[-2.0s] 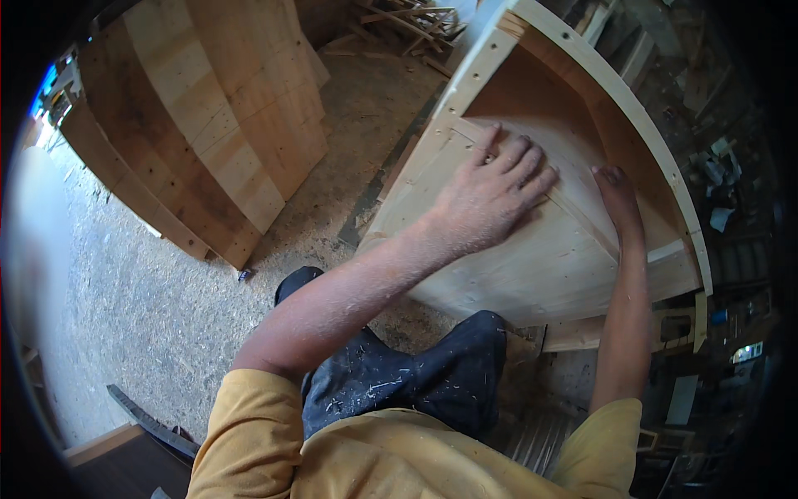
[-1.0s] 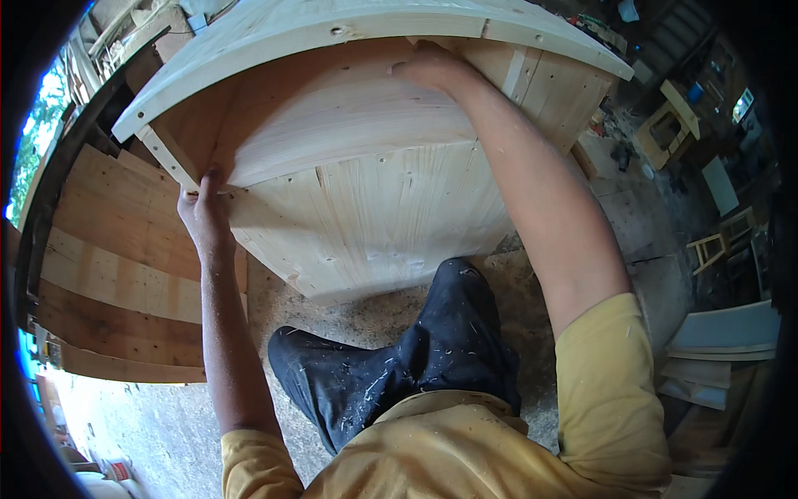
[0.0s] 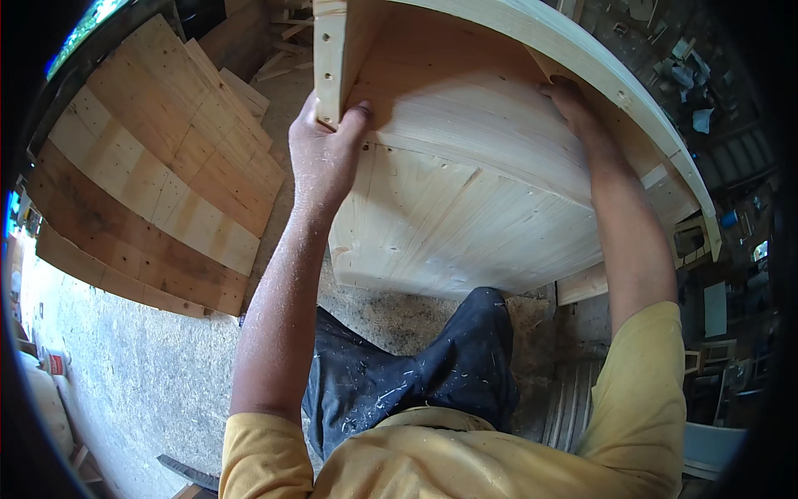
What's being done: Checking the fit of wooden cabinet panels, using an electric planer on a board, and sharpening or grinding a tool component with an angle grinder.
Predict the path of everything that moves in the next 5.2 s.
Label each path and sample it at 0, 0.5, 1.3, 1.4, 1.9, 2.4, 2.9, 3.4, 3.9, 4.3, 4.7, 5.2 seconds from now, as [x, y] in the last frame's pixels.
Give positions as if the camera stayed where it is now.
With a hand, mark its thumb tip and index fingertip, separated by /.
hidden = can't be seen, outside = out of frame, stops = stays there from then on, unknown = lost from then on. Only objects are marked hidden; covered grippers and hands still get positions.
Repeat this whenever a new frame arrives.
pale pine board: [474, 110] [476, 106] [476, 105] [480, 112] [494, 117] [485, 112] [482, 107] stops
left hand: [363, 107]/[355, 101] [369, 137]/[339, 85] [358, 108]/[353, 113] [355, 107]/[350, 115] [339, 102]/[342, 120] [348, 108]/[345, 115] stops
right hand: [538, 85]/[545, 81] [546, 89]/[554, 81] [533, 84]/[546, 80] [532, 84]/[548, 77] [568, 279]/[597, 245] [567, 236]/[606, 200] [565, 236]/[606, 201] [561, 236]/[607, 202] stops

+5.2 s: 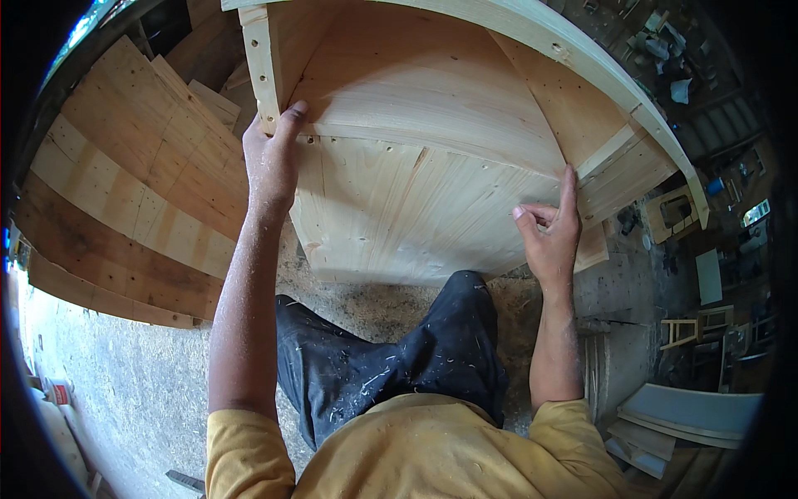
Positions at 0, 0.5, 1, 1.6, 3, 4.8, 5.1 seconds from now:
left hand: [299, 105]/[299, 110] [302, 105]/[302, 108] [303, 105]/[302, 107] [304, 104]/[303, 104] [302, 102]/[302, 111] [278, 101]/[291, 110] [274, 102]/[287, 112]
right hand: [520, 210]/[570, 170] [520, 210]/[569, 169] [519, 211]/[569, 170] [518, 210]/[568, 170] [523, 96]/[539, 86] [492, 84]/[505, 75] [492, 80]/[501, 75]

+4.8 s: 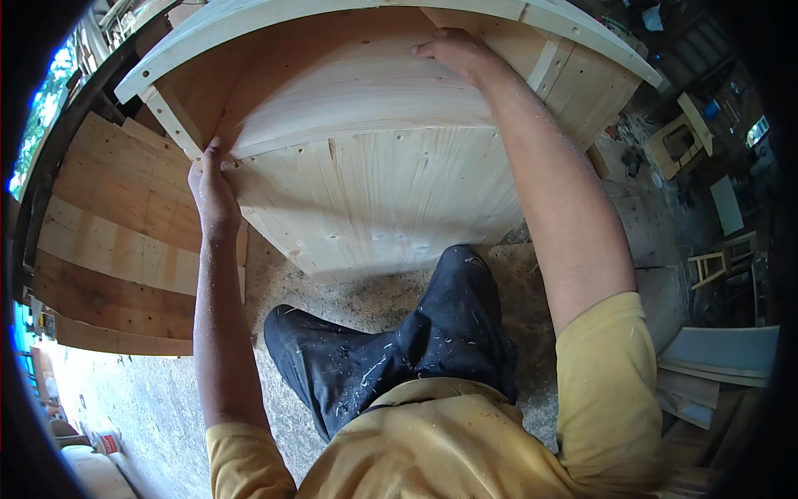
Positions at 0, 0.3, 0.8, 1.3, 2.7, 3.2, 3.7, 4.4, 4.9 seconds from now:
pale pine board: [349, 77] [348, 80] [349, 75] [348, 78] [373, 74] [352, 93] [328, 162] [348, 227] [347, 330]
left hand: [212, 140]/[230, 141] [209, 142]/[227, 145] [210, 141]/[227, 143] [212, 140]/[230, 145] [251, 133]/[217, 147] [244, 139]/[264, 169] [222, 238]/[249, 253] [207, 319]/[238, 298] [188, 322]/[209, 340]
right hand: [414, 54]/[432, 41] [413, 51]/[428, 43] [414, 51]/[431, 41] [415, 55]/[437, 39] [443, 60]/[456, 42] [426, 72]/[447, 53] [450, 130]/[468, 89] [520, 236]/[531, 186] [508, 298]/[493, 290]

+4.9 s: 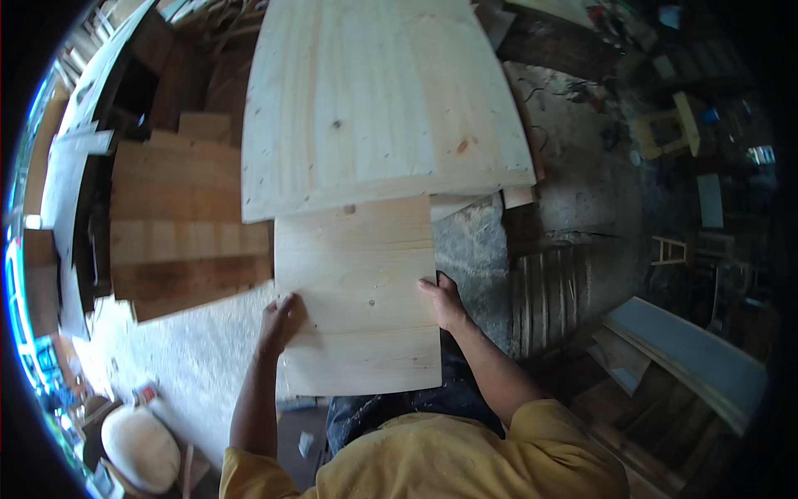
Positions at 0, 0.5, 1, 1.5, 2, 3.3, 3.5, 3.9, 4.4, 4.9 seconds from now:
pale pine board: [358, 293] [307, 341] [327, 353] [430, 327] [580, 234] [594, 94] [585, 58] [559, 13] outside outside
left hand: [292, 296]/[297, 300] [259, 372]/[248, 382] [288, 388]/[276, 388] [397, 354]/[378, 351] [567, 248]/[554, 241] [597, 103]/[595, 108] [589, 67]/[590, 74] [554, 5]/[552, 10] outside outside
right hand: [420, 284]/[418, 277] [382, 383]/[380, 382] [508, 352]/[506, 350] [567, 374]/[565, 375] [612, 360]/[612, 359] [632, 193]/[631, 195] [636, 144]/[636, 147] [625, 49]/[623, 48] [600, 16]/[599, 19] [600, 13]/[600, 15]

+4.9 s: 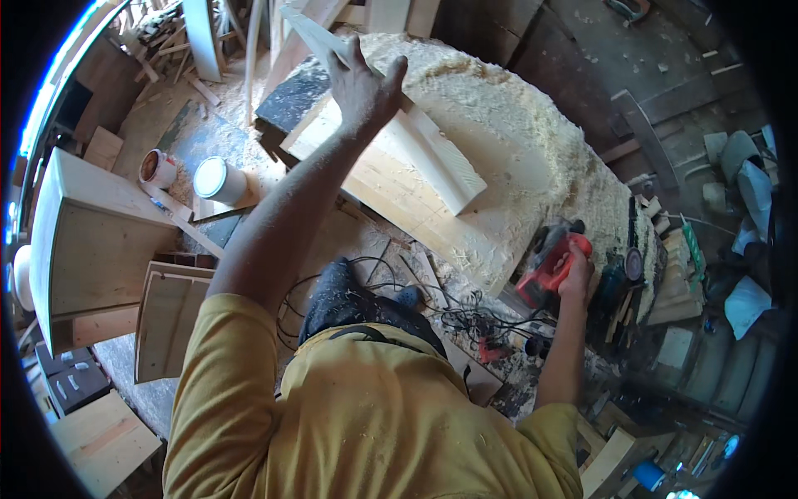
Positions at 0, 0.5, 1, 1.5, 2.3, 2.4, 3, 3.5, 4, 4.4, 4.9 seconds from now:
pale pine board: [399, 131] [422, 110] [414, 100] [410, 101] [402, 94] [399, 95] [398, 88] [387, 102] [382, 86] [375, 77] [359, 66]
red electric planer: [552, 266] [602, 260] [579, 220] [560, 191] [543, 172] [541, 169] [521, 129] [503, 118] [474, 77] [420, 28] [373, 3]
left hand: [401, 61]/[344, 46] [392, 65]/[392, 28] [395, 74]/[388, 36] [397, 75]/[391, 36] [399, 76]/[392, 38] [399, 76]/[393, 38] [402, 76]/[398, 36] [292, 1]/[313, 4] outside outside/[330, 1] outside/[336, 6]
right hand: [573, 242]/[572, 247] [629, 319]/[642, 296] [621, 281]/[640, 248] [610, 244]/[638, 205] [596, 228]/[620, 181] [593, 220]/[619, 177] [572, 156]/[597, 129] [552, 141]/[582, 119] [508, 73]/[546, 73] [438, 14]/[462, 17] outside

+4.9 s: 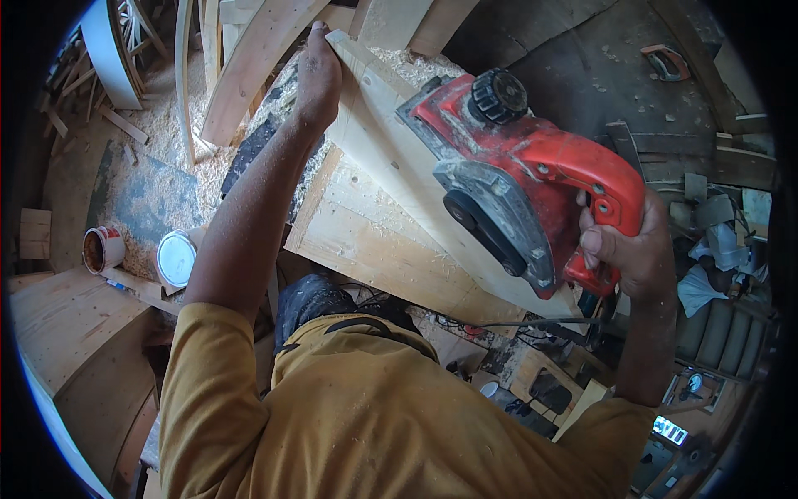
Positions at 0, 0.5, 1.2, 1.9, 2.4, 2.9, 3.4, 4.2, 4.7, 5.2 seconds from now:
pale pine board: [405, 168] [445, 221] [419, 236] [402, 250] [394, 241] [375, 221] [438, 205] [428, 253] [473, 258] [547, 262]
red electric planer: [517, 181] [456, 119] [588, 214] [577, 348] [531, 400] [523, 399] [545, 379] [553, 364] [579, 344] [602, 385]
left hand: [314, 28]/[344, 37] [321, 39]/[346, 43] [274, 132]/[287, 117] [362, 284]/[366, 287] [316, 183]/[302, 181] [252, 215]/[264, 215] [295, 247]/[299, 239] [310, 368]/[284, 347] [471, 351]/[473, 335] [545, 327]/[544, 297]
right hand: [582, 236]/[585, 195] [519, 142]/[517, 113] [649, 182]/[629, 170] [592, 360]/[595, 349] [549, 409]/[552, 403] [540, 403]/[539, 399] [562, 380]/[563, 378] [572, 361]/[572, 361] [596, 350]/[597, 344] [605, 427]/[612, 406]

